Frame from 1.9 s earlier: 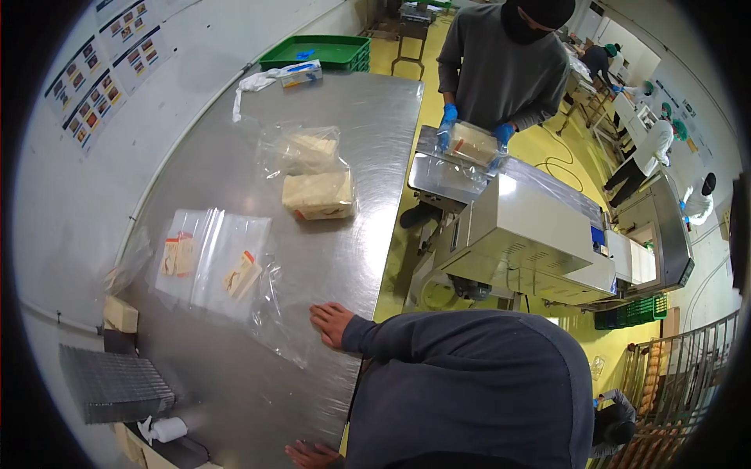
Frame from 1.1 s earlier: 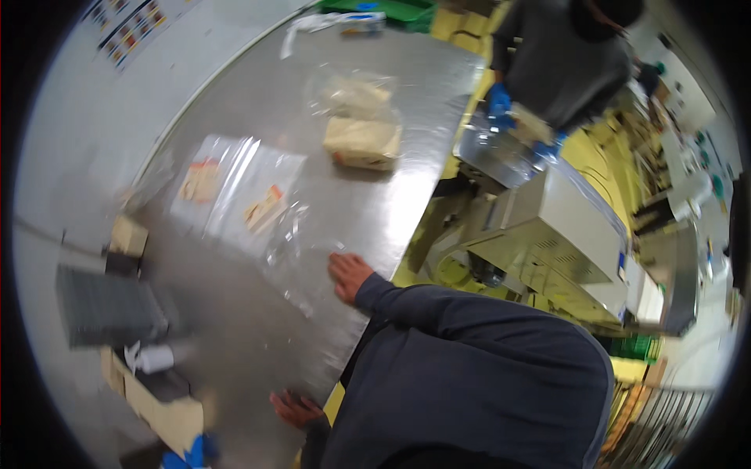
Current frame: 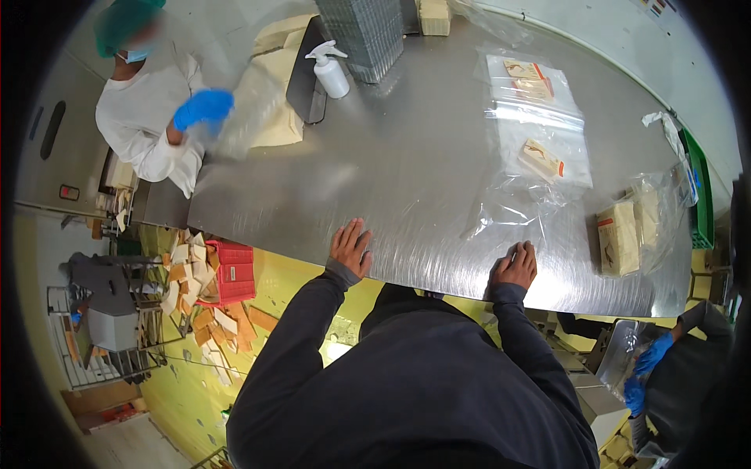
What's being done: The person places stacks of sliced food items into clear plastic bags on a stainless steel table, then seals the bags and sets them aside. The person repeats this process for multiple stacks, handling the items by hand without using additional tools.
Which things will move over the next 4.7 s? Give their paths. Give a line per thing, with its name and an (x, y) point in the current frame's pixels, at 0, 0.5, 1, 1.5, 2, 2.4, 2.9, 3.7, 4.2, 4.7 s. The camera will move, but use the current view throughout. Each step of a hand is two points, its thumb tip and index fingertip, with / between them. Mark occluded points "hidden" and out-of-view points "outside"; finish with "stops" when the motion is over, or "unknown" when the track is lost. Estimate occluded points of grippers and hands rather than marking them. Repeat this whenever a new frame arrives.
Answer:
clear plastic tray for sliced bread: (244, 111) (244, 111) (244, 111) (244, 111) (302, 150) (314, 155) (248, 119) (249, 186) stops
left hand: (367, 254)/(368, 234) (372, 253)/(372, 232) (373, 250)/(373, 230) (373, 236)/(372, 216) (309, 166)/(301, 163) (313, 157)/(305, 160) (249, 141)/(246, 146) (381, 187)/(377, 184) (360, 190)/(357, 187) (366, 195)/(361, 195)

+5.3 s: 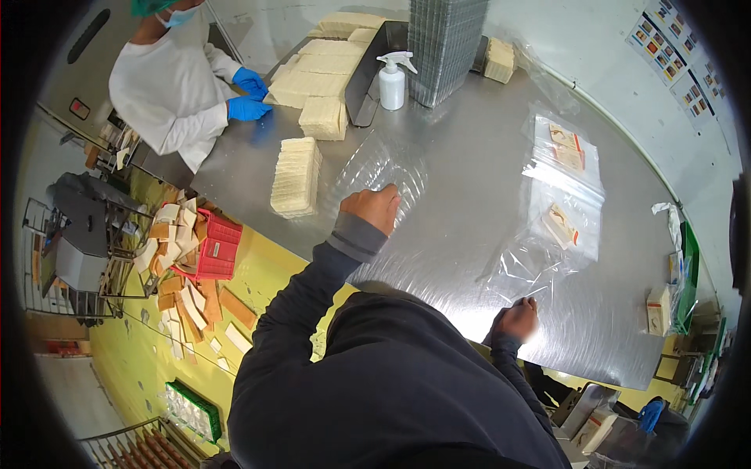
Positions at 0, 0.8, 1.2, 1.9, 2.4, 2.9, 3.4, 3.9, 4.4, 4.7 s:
clear plastic tray for sliced bread: (296, 177) (296, 177) (296, 177) (296, 177) (296, 177) (292, 175) (389, 180) (491, 160) stops
clear plastic tray for sliced bread: (381, 178) (237, 132) (260, 154) stops
clear plastic tray: hidden (346, 197) (346, 197) (194, 153) (231, 146) (230, 154) stops
left hand: (399, 200)/(392, 200) (247, 137)/(245, 140) (321, 165)/(314, 156) (217, 196)/(217, 181) (222, 145)/(213, 136) (336, 200)/(330, 176) (418, 220)/(425, 208) outside outside outside

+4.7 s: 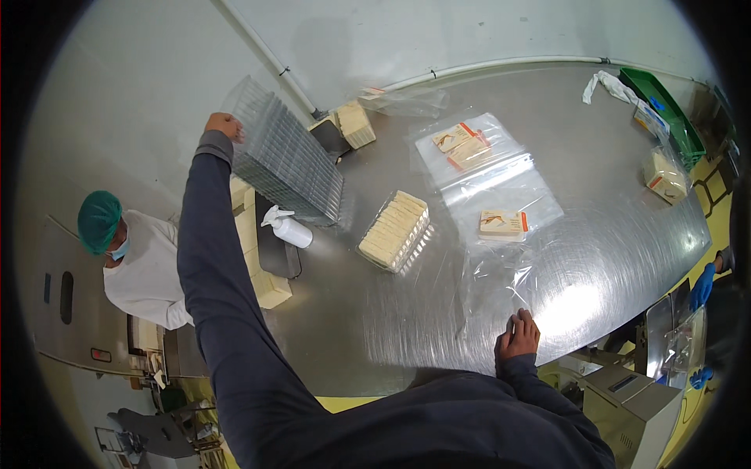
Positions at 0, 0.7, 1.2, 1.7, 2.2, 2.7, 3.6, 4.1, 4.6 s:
clear plastic tray for sliced bread: (252, 331) (252, 331) (252, 331) (252, 331) (252, 331) (252, 331) (266, 333) (268, 335) (254, 388)
clear plastic tray: (246, 108) (325, 308) (275, 352) (219, 350) (276, 343) (249, 370) stops
left hand: (241, 120)/(240, 124) (351, 314)/(334, 325) (319, 328)/(317, 340) (269, 332)/(269, 340) (296, 324)/(294, 327) (345, 330)/(328, 320) (266, 363)/(273, 364) (267, 360)/(271, 359) (261, 415)/(261, 416)

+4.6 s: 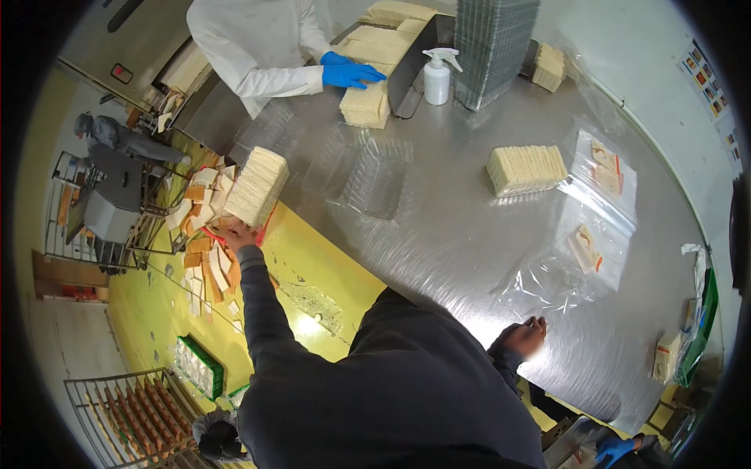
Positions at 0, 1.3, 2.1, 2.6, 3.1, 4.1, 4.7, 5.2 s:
clear plastic bag with label: (556, 274) (556, 274) (556, 274) (556, 274) (556, 274) (556, 274) (560, 284) (563, 294)
clear plastic tray for sliced bread: (256, 188) (498, 242) (498, 242) (498, 242) (498, 242) (501, 236) (509, 217) (492, 204)
clear plastic tray for sliced bread: (378, 176) (367, 168) (344, 159) (339, 153) (295, 159) (371, 191) stops
left hand: (237, 220)/(235, 220) (412, 185)/(397, 177) (399, 187)/(383, 172) (358, 164)/(350, 155) (304, 171)/(303, 166) (493, 287)/(508, 276) (502, 308)/(515, 302) (490, 317)/(500, 312)

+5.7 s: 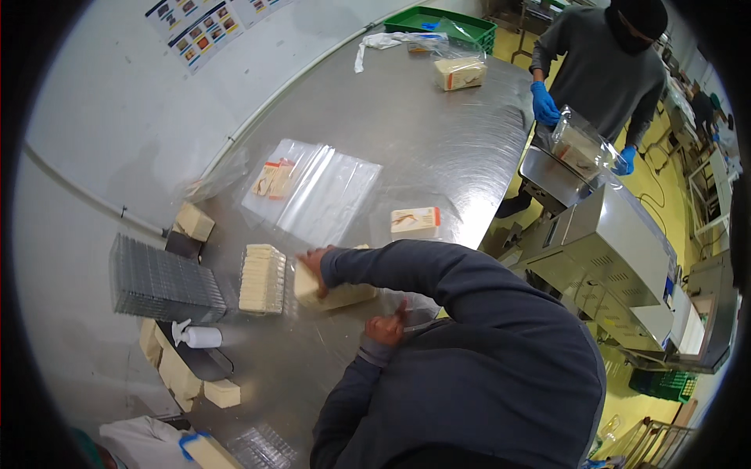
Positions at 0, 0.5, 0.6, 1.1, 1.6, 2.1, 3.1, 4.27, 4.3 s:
clear plastic bag with label: (411, 229) (403, 236) (395, 231) (384, 250) (395, 243) (399, 241) (347, 255) (386, 332) (392, 330)
clear plastic tray for sliced bread: (332, 285) (393, 317) (398, 307) (397, 279) (395, 242) (400, 223) (361, 232) (392, 326) (395, 327)
left hand: (402, 317)/(403, 299) (344, 250)/(351, 237) (338, 250)/(344, 237) (409, 302)/(413, 277) (429, 321)/(419, 299) (408, 325)/(403, 324) (348, 312)/(345, 309) (372, 341)/(370, 336) (367, 341)/(365, 335)
right hand: (323, 297)/(295, 255) (383, 301)/(352, 284) (386, 286)/(366, 266) (396, 264)/(414, 234) (409, 214)/(423, 209) (420, 198)/(434, 198) (398, 264)/(389, 240) (423, 287)/(421, 285) (425, 286)/(419, 284)

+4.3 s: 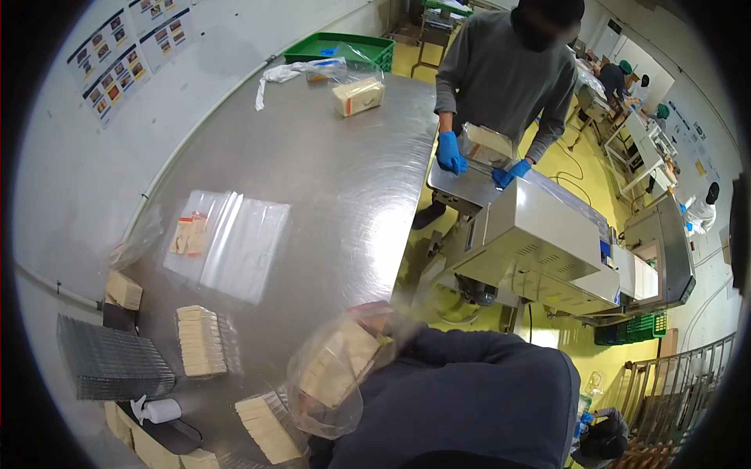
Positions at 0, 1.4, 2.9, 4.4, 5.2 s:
clear plastic bag with label: (337, 366) (362, 392) (362, 144) stops
clear plastic tray for sliced bread: (340, 361) (347, 371) (360, 146) stops
clear plastic bag with label: hidden hidden (262, 250) (294, 330) (259, 291)
left hand: (318, 381)/(314, 375) (317, 386)/(312, 381) (278, 298)/(276, 300) (388, 339)/(380, 327) (341, 333)/(333, 325)
right hand: (358, 316)/(352, 315) (370, 326)/(365, 318) (365, 284)/(363, 286) (296, 309)/(284, 289) (297, 422)/(248, 444)

